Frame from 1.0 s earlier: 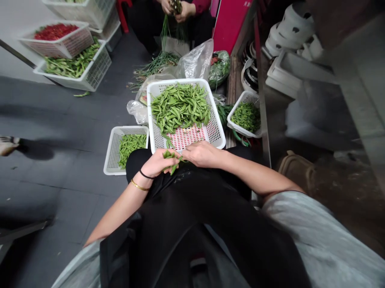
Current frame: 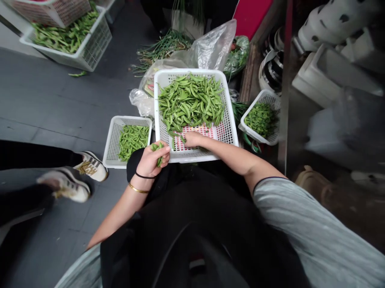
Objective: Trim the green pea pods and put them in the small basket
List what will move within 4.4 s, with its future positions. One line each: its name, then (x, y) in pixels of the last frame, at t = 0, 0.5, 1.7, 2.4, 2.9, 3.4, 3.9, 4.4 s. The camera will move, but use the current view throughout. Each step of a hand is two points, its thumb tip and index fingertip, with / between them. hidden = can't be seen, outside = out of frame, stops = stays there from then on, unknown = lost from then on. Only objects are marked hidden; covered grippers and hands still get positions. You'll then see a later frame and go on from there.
bunch of green pea pods: (158, 152) (180, 161) (173, 168) (149, 155) (175, 155) (186, 166) (183, 170) (176, 166)
green pea pod: (182, 139) (190, 170) (187, 171) hidden hidden hidden hidden hidden
left hand: (174, 149)/(168, 150) (194, 161)/(189, 159) (185, 174)/(183, 167) (150, 147)/(155, 147) (188, 154)/(182, 150) (199, 164)/(194, 161) (197, 171)/(195, 169) (190, 169)/(191, 167)
right hand: (185, 147)/(188, 145) (195, 160)/(194, 156) (193, 170)/(199, 171) (173, 148)/(174, 142) (188, 158)/(191, 157) (198, 177)/(198, 176) (198, 167)/(200, 164) (193, 164)/(198, 167)

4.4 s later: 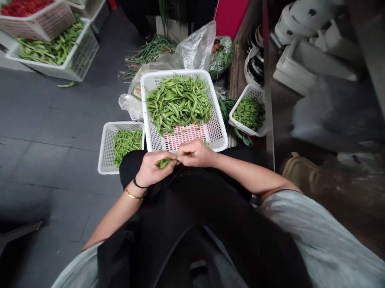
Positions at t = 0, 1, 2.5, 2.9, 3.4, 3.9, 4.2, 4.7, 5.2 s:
bunch of green pea pods: (164, 162) (151, 151) (157, 152) (160, 161) (151, 157) (167, 161) (165, 162) (167, 168) (166, 164)
green pea pod: hidden hidden hidden hidden (181, 126) (176, 154) (175, 158) (176, 164) (175, 160)
left hand: (178, 165)/(179, 163) (163, 146)/(160, 147) (169, 146)/(161, 144) (172, 165)/(173, 160) (160, 152)/(159, 153) (178, 158)/(173, 154) (179, 157)/(171, 156) (177, 167)/(176, 164) (177, 161)/(171, 158)

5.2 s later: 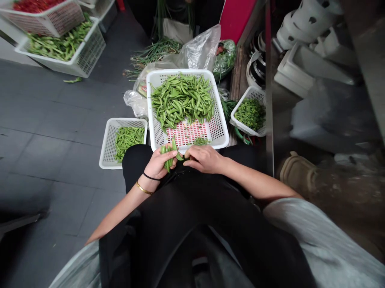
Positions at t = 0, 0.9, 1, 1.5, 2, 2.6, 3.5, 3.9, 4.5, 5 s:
bunch of green pea pods: (168, 156) (175, 163) (172, 160) (105, 133) hidden hidden hidden hidden hidden hidden
bunch of green pea pods: hidden hidden hidden hidden hidden (188, 125) (182, 137) (182, 145) (180, 134) (164, 137)
left hand: (179, 154)/(173, 151) (185, 169)/(183, 164) (185, 164)/(181, 160) (112, 125)/(107, 129) (116, 129)/(116, 130) (179, 139)/(178, 138) (183, 130)/(183, 132) (186, 142)/(187, 141) (180, 133)/(181, 138) (170, 133)/(170, 133)
right hand: (184, 161)/(188, 160) (187, 164)/(192, 164) (182, 158)/(186, 162) (198, 143)/(197, 140) (183, 133)/(189, 131) (187, 124)/(188, 126) (185, 140)/(187, 142) (201, 127)/(203, 132) (189, 134)/(189, 142) (180, 121)/(182, 122)

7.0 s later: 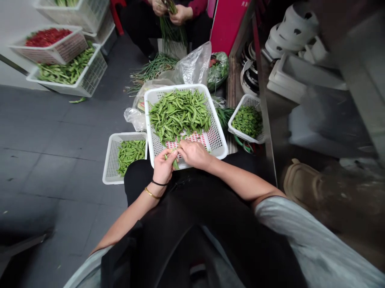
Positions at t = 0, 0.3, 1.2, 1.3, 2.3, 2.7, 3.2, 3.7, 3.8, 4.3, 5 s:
bunch of green pea pods: (171, 159) (154, 156) (156, 156) (155, 155) (174, 165) (159, 153) (169, 164) (157, 158) (155, 164) (168, 155) (169, 163)
green pea pod: hidden hidden hidden (181, 138) (180, 163) (174, 153) (183, 170) hidden hidden hidden hidden
green pea pod: hidden hidden hidden hidden hidden hidden hidden (178, 139) (178, 139) (180, 157) (182, 174)
left hand: (173, 149)/(171, 154) (153, 145)/(159, 149) (168, 153)/(167, 157) (169, 152)/(169, 153) (183, 160)/(181, 162) (174, 151)/(171, 153) (184, 163)/(179, 166) (155, 148)/(158, 146) (161, 150)/(161, 149) (183, 155)/(179, 157) (185, 164)/(180, 163)
right hand: (179, 148)/(181, 149) (196, 151)/(196, 149) (180, 138)/(182, 138) (181, 139)/(183, 139) (186, 154)/(192, 157) (189, 153)/(189, 150) (183, 159)/(186, 163) (182, 146)/(187, 144) (182, 147)/(185, 145) (184, 161)/(187, 160) (182, 158)/(185, 160)

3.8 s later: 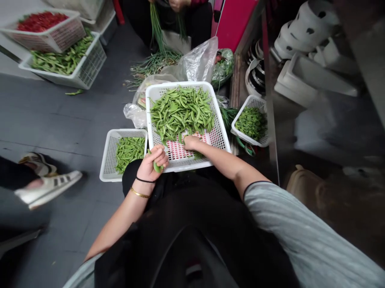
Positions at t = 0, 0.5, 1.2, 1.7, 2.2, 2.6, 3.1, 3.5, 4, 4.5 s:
bunch of green pea pods: (157, 166) (171, 156) (172, 166) (158, 156) (169, 162) (149, 159) (167, 159) (167, 169) (167, 176) (174, 178)
green pea pod: (180, 138) (183, 159) (186, 178) (179, 156) (179, 159) hidden hidden hidden hidden hidden
green pea pod: hidden hidden hidden hidden hidden hidden (185, 150) (180, 172) (175, 182) hidden
left hand: (164, 151)/(164, 150) (187, 158)/(182, 159) (189, 168)/(183, 167) (172, 153)/(167, 154) (187, 163)/(183, 164) (150, 141)/(154, 147) (180, 157)/(178, 157) (180, 164)/(178, 165) (181, 174)/(184, 175) (185, 180)/(184, 176)
right hand: (184, 147)/(187, 145) (187, 164)/(190, 162) (186, 161)/(189, 163) (194, 156)/(192, 149) (181, 160)/(184, 160) (194, 147)/(200, 143) (187, 157)/(190, 155) (185, 180)/(191, 183) (200, 158)/(198, 153) (188, 167)/(189, 175)

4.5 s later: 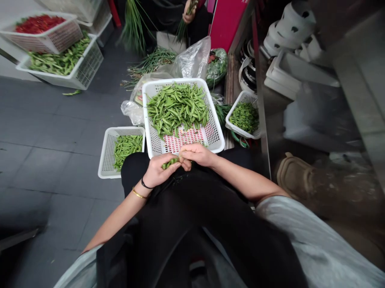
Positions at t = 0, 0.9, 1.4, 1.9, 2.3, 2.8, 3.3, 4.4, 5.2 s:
bunch of green pea pods: (169, 163) (160, 154) (159, 152) (168, 160) (165, 162) (162, 156) (148, 149) (173, 144) (173, 134)
green pea pod: hidden hidden (183, 131) (179, 161) (176, 161) hidden hidden hidden hidden
left hand: (179, 164)/(178, 161) (169, 149)/(168, 148) (170, 144)/(169, 145) (180, 160)/(176, 160) (177, 162)/(175, 163) (172, 150)/(168, 152) (157, 145)/(156, 140) (179, 134)/(177, 136) (184, 137)/(181, 128)
right hand: (182, 152)/(183, 160) (189, 131)/(190, 134) (184, 139)/(187, 143) (185, 166)/(189, 170) (186, 155)/(184, 150) (176, 146)/(177, 154) (192, 138)/(195, 137) (181, 131)/(181, 134) (184, 133)/(184, 137)

